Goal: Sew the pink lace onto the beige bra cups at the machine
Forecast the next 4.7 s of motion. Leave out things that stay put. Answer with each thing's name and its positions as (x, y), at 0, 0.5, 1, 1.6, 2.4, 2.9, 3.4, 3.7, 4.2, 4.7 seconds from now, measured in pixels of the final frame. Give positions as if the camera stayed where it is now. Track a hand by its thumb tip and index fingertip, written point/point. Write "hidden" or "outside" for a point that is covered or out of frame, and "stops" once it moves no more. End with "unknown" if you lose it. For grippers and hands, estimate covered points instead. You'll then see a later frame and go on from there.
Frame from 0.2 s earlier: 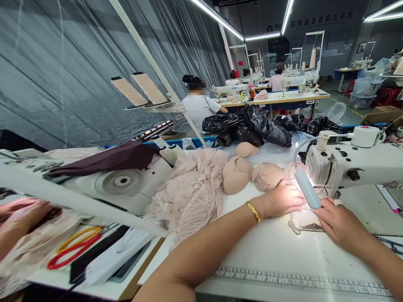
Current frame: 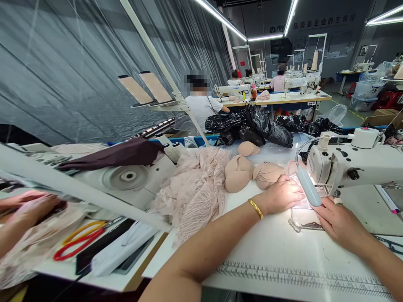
pink lace piece: (302, 206) (299, 211) (288, 250) (290, 251) (295, 248) (312, 266) (325, 250) (325, 248) (322, 245) (312, 231)
beige bra cup: (300, 204) (298, 211) (291, 255) (295, 254) (299, 251) (307, 240) (317, 231) (317, 229) (316, 228) (308, 221)
left hand: (300, 202)/(305, 203) (295, 224)/(301, 226) (283, 248)/(289, 233) (283, 239)/(290, 226) (291, 232)/(295, 225) (296, 257)/(293, 265) (305, 236)/(305, 243) (306, 234)/(307, 241) (303, 232)/(307, 239) (300, 221)/(294, 220)
right hand: (320, 214)/(314, 216) (306, 215)/(303, 207) (301, 275)/(296, 253) (310, 263)/(315, 222) (307, 266)/(317, 224) (318, 223)/(311, 229) (325, 213)/(315, 220) (329, 209)/(319, 217) (328, 211)/(321, 219) (328, 214)/(318, 219)

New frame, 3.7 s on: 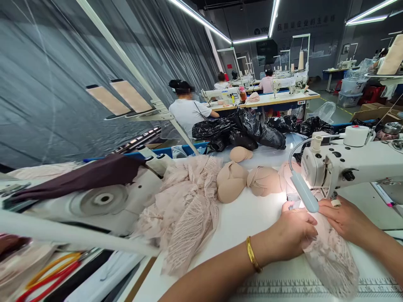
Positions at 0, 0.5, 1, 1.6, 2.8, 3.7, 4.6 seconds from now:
pink lace piece: (327, 252) (324, 249) (313, 234) (310, 227) (307, 213) (305, 210) (298, 202)
beige bra cup: (318, 232) (317, 231) (308, 224) (304, 217) (301, 206) (301, 204) (296, 199)
left hand: (307, 239)/(309, 247) (304, 237)/(309, 245) (300, 225)/(294, 225) (298, 216)/(302, 215) unknown
right hand: (328, 210)/(319, 218) (327, 211)/(321, 220) (327, 214)/(318, 220) (330, 213)/(319, 212) (328, 209)/(321, 212) (321, 213)/(311, 208) (325, 205)/(320, 202)

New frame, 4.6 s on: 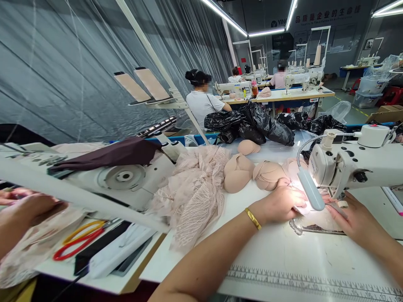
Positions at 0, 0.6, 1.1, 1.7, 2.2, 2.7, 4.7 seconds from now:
pink lace piece: (302, 200) (301, 197) (301, 191) (302, 197) (299, 187) (296, 181) (271, 295)
beige bra cup: (300, 196) (300, 194) (300, 190) (301, 195) (297, 185) (295, 179) (273, 298)
left hand: (300, 208)/(298, 213) (301, 209)/(304, 212) (299, 212)/(302, 211) (309, 229)/(300, 226) (309, 213)/(304, 212) (291, 164)/(290, 163) outside
right hand: (330, 206)/(324, 202) (332, 209)/(327, 206) (330, 211)/(325, 207) (323, 224)/(316, 226) (323, 213)/(319, 215) (324, 212)/(319, 210) outside

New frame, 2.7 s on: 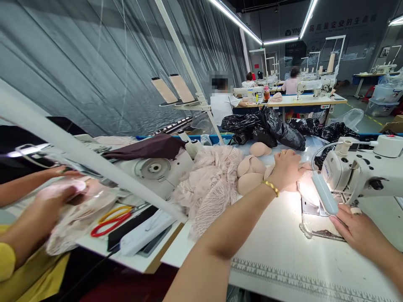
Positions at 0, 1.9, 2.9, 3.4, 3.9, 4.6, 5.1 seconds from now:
pink lace piece: (307, 185) (281, 291) hidden hidden hidden hidden hidden
beige bra cup: (305, 183) (282, 295) hidden hidden hidden hidden hidden
pink lace piece: hidden hidden (225, 183) (213, 185) (262, 203) (294, 237) (289, 232)
black thread snips: hidden hidden hidden (390, 267) (348, 251) (317, 257) hidden
left hand: (302, 168)/(301, 167) outside (230, 170)/(227, 167) (215, 152)/(211, 158) (276, 220)/(283, 199) (293, 275)/(303, 230) (275, 246)/(268, 250)
right hand: (334, 218)/(328, 216) outside outside (396, 277)/(384, 259) (355, 268)/(348, 249) (321, 268)/(319, 264) (322, 261)/(303, 250)

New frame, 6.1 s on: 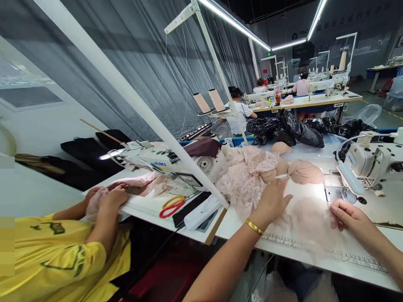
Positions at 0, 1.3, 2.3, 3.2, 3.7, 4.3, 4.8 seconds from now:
pink lace piece: (312, 220) (310, 192) (310, 197) (319, 198) (325, 196) (316, 208) (334, 227)
beige bra cup: hidden (320, 197) (336, 194) (335, 188) (332, 189) (330, 210) (337, 224)
left hand: (291, 196)/(290, 183) (313, 218)/(306, 213) (334, 209)/(330, 212) (338, 200)/(335, 201) (334, 195)/(334, 195) (338, 236)/(345, 240) (318, 208)/(322, 207)
right hand: (331, 204)/(334, 219) (342, 212)/(331, 210) (355, 213)/(342, 215) (354, 203)/(348, 208) (354, 204)/(350, 208) (340, 216)/(337, 200) (349, 237)/(351, 215)

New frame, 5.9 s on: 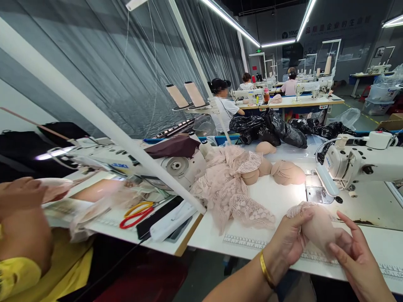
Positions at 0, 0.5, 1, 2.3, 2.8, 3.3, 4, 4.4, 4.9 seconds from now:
pink lace piece: (316, 228) (324, 247) (327, 236) (322, 215) (324, 213) (328, 208) (319, 204) (323, 209) (322, 204)
beige bra cup: (319, 228) (320, 230) (320, 217) (316, 204) (317, 201) (315, 194) (317, 202) (321, 207) (321, 202)
left hand: (313, 211)/(313, 208) (312, 229)/(314, 235) (308, 223)/(315, 229) (306, 204)/(308, 210) (312, 203)/(311, 210) (326, 203)/(322, 207) (315, 214)/(319, 209) (313, 210)/(314, 209) (305, 203)/(311, 207)
right hand: (332, 240)/(336, 214) (333, 205)/(328, 214) unknown

